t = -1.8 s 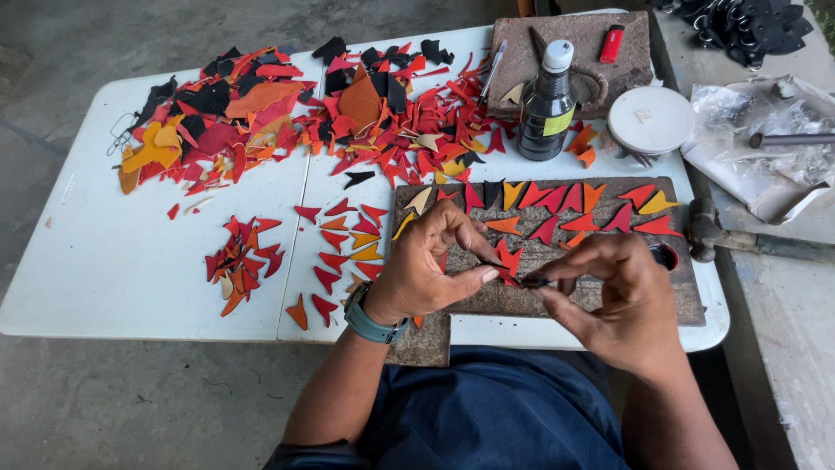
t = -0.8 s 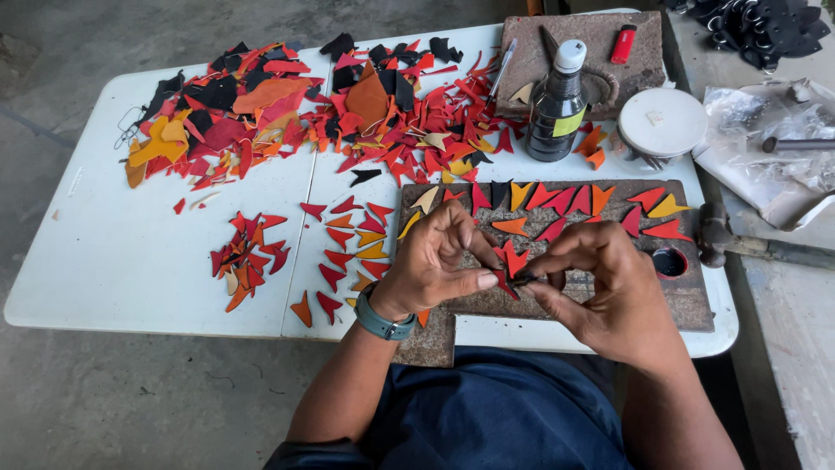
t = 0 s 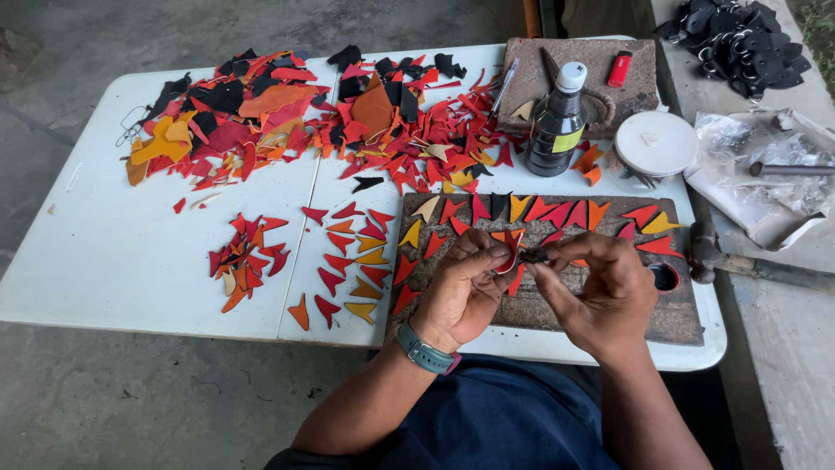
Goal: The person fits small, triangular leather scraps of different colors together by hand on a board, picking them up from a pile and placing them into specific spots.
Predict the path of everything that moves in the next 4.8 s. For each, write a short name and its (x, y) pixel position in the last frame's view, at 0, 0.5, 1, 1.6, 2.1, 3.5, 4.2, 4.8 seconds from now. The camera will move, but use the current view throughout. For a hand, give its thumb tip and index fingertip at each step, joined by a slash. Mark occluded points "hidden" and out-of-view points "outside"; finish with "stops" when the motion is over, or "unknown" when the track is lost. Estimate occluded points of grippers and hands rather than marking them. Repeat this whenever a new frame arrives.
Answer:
small black dye dauber: (532, 257) (548, 230) (539, 244) (527, 261) (525, 269) (528, 261) (532, 261) (522, 257)
dark red V-shaped leather piece: (510, 256) (514, 261) (514, 259) (510, 240) (506, 234) (513, 240) (505, 228) (519, 228)
left hand: (496, 253)/(484, 248) (502, 259)/(488, 252) (500, 257)/(488, 250) (498, 239)/(482, 235) (497, 233)/(484, 232) (501, 243)/(486, 241) (496, 228)/(488, 222) (512, 228)/(494, 218)
right hand: (537, 270)/(572, 248) (551, 243)/(604, 225) (546, 257)/(595, 236) (526, 275)/(574, 255) (520, 276)/(567, 267) (529, 266)/(578, 251) (531, 274)/(578, 257) (517, 262)/(555, 262)

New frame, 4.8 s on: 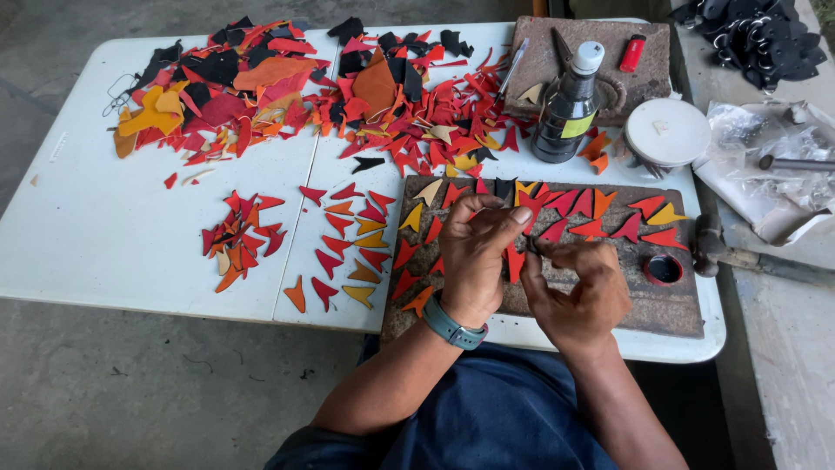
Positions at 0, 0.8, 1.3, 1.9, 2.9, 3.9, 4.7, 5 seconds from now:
small black dye dauber: (532, 245) (569, 247) (585, 235) (604, 232) hidden hidden (598, 263) (602, 290)
dark red V-shaped leather piece: (528, 215) (476, 219) hidden hidden hidden hidden hidden hidden
left hand: (521, 215)/(502, 204) (472, 219)/(453, 204) (301, 195)/(313, 177) (303, 188)/(314, 169) (348, 223)/(355, 213) (291, 214)/(285, 204) (390, 235)/(393, 204) (448, 253)/(459, 221)
right hand: (526, 250)/(568, 252) (560, 251)/(613, 252) (581, 247)/(619, 239) (601, 254)/(623, 241) (627, 251)/(631, 250) (642, 252)/(628, 253) (601, 270)/(604, 227) (611, 296)/(586, 237)

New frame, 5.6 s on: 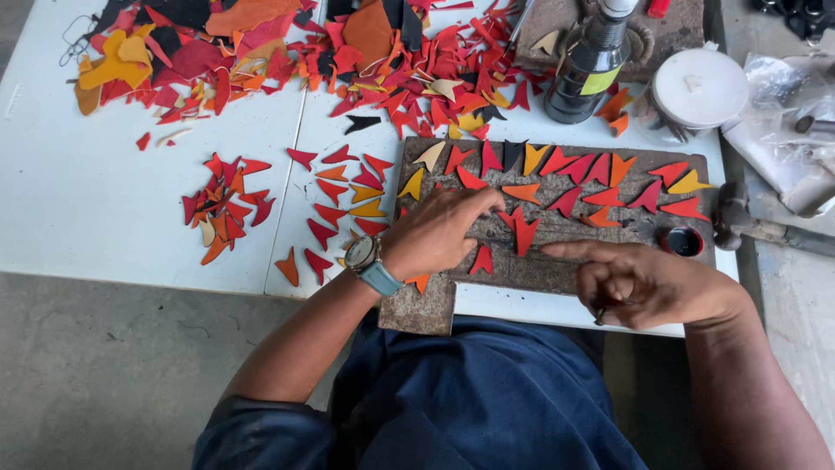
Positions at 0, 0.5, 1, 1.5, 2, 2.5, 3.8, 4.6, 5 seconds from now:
small black dye dauber: (599, 313) (615, 321) (633, 327) (629, 325) (629, 327) (627, 327) (637, 324) (632, 326) (630, 318)
dark red V-shaped leather piece: (481, 258) (485, 256) (488, 254) (494, 248) (492, 249) (495, 246) (501, 249) (476, 244) hidden
left hand: (476, 235)/(497, 202) (480, 252)/(498, 251) (473, 267)/(475, 259) (480, 260)/(491, 248) (478, 252)/(495, 244) (468, 254)/(501, 250) (493, 276)/(500, 275) (460, 227)/(476, 226) (267, 170)/(279, 171)
right hand: (619, 328)/(548, 253) (621, 343)/(549, 260) (642, 345)/(573, 267) (641, 344)/(578, 269) (637, 348)/(575, 270) (634, 349)/(567, 267) (639, 346)/(576, 269) (633, 343)/(568, 273) (634, 321)/(582, 268)

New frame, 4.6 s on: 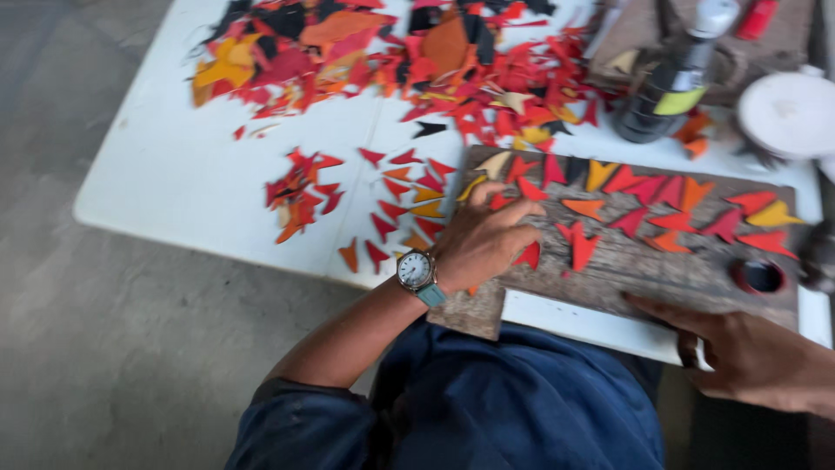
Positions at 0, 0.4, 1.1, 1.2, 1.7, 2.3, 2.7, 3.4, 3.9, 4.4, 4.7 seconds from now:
small black dye dauber: (690, 359) (689, 353) (683, 343) (687, 345) (718, 288) (742, 255) (764, 254) (753, 227) (662, 228) (650, 226) (647, 233)
dark red V-shaped leather piece: (528, 256) hidden hidden hidden (362, 170) stops
bright red V-shaped leather piece: hidden hidden hidden hidden hidden hidden (596, 234) (623, 236) (627, 257) (624, 263) (619, 260)
left hand: (514, 238)/(530, 238) (338, 171)/(348, 172) (372, 158)/(384, 143) (410, 158)/(419, 145) (453, 118)/(466, 108) (449, 121)/(446, 115) (602, 242)/(595, 227) (617, 241)/(623, 228) (611, 252)/(606, 209) (608, 256)/(602, 215) (603, 253)/(594, 214)
right hand: (690, 378)/(622, 296) (694, 357)/(638, 295) (692, 360)/(633, 289) (691, 361)/(628, 286) (714, 300)/(698, 249) (764, 267)/(763, 243) (786, 255)/(784, 243) (775, 234)/(774, 216) (670, 244)/(736, 214) (656, 241)/(729, 214) (655, 249)/(725, 217)

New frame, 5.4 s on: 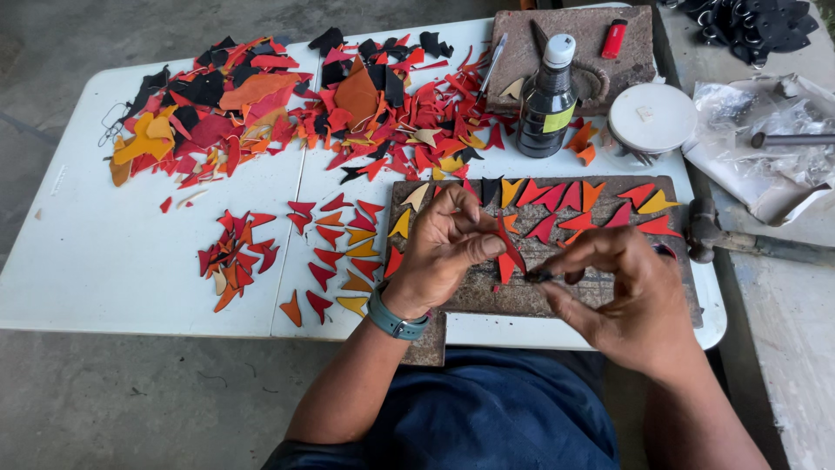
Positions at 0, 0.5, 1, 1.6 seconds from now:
small black dye dauber: (538, 275) (536, 280) (527, 274) (530, 310)
right hand: (546, 290)/(578, 259) (543, 296)/(567, 270) (535, 290)/(559, 254) (532, 321)/(526, 255)

